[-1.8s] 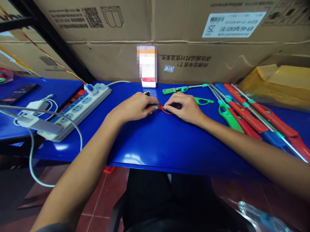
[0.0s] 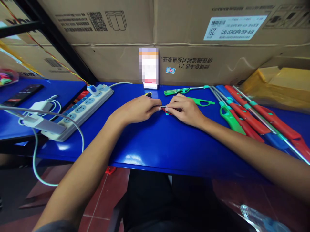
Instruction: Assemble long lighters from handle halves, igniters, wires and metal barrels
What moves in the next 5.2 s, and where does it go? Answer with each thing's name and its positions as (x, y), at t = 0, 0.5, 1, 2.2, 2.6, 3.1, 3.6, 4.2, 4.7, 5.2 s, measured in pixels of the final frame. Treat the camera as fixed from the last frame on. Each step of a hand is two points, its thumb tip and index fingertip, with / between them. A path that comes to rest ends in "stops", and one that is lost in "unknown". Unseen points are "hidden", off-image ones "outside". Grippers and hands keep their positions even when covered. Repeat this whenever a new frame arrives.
left hand: (159, 109)/(157, 113) (160, 109)/(158, 114) (159, 107)/(158, 112) (161, 110)/(163, 111) (159, 109)/(164, 111) (161, 109)/(161, 106) (160, 109)/(162, 105) (152, 106)/(154, 105) (151, 105)/(155, 105) (153, 104)/(157, 104)
right hand: (166, 109)/(165, 114) (165, 109)/(164, 113) (166, 107)/(166, 114) (166, 108)/(167, 113) (166, 108)/(167, 111) (165, 109)/(167, 110) (166, 108)/(166, 109) (166, 105)/(167, 107) stops

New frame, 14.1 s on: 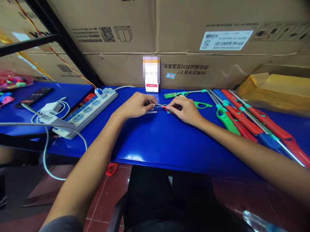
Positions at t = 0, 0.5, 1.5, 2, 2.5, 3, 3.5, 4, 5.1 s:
red lighter handle half: (170, 110) (170, 110) (170, 110) (170, 110) (170, 110) (170, 110) (186, 108) (186, 108) (184, 110)
igniter with thin wires and nozzle: (162, 106) (161, 106) (162, 105) (161, 106) (165, 107) (169, 107) (173, 106) (175, 107) (176, 105)
left hand: (154, 106)/(156, 108) (151, 107)/(153, 109) (164, 109)/(155, 114) (159, 108)/(155, 113) (159, 108)/(155, 114) (163, 106)/(160, 111) (169, 107)/(163, 111) (174, 109)/(170, 109) (175, 103)/(172, 105)
right hand: (166, 107)/(168, 111) (166, 107)/(167, 111) (165, 108)/(168, 111) (171, 107)/(167, 110) (179, 103)/(171, 101) (183, 106)/(175, 103) (179, 109)/(176, 110) (179, 110)/(176, 109) (178, 111)/(177, 107)

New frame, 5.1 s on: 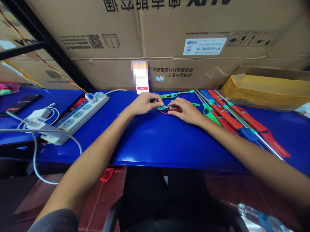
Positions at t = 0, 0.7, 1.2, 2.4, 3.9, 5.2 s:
red lighter handle half: (172, 110) (167, 114) stops
left hand: (164, 105)/(162, 107) (164, 104)/(164, 105) (164, 105)/(163, 106) (159, 107)/(158, 109) (159, 109)/(160, 111) (157, 108)/(158, 115)
right hand: (168, 112)/(167, 108) (171, 105)/(173, 104) (172, 105)/(171, 105) (172, 107)/(172, 108) (167, 113)/(166, 111) (170, 108)/(169, 109)

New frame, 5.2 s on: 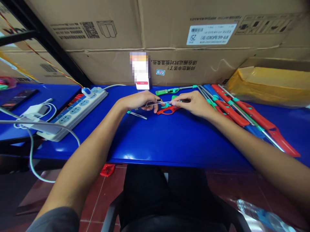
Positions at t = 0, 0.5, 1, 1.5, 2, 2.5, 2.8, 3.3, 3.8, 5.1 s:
igniter with thin wires and nozzle: (164, 102) (164, 101) (164, 102) (165, 103) (165, 106) (160, 110) (160, 110) (160, 109) (160, 111) (161, 105)
left hand: (158, 104)/(158, 112) (159, 105)/(159, 109) (158, 105)/(158, 111) (159, 107)/(161, 108) (159, 109)/(163, 109) (164, 112)/(167, 110) (166, 112)/(167, 109) (167, 110)/(168, 109) (168, 110)/(167, 107) (153, 108)/(153, 106)
right hand: (171, 104)/(170, 105) (174, 101)/(174, 103) (175, 100)/(175, 102) (176, 103)/(174, 104) (176, 106)/(173, 104) (165, 112)/(163, 111) (166, 110)/(167, 112) (167, 110)/(170, 112) (166, 110)/(163, 107) (166, 106)/(163, 103)

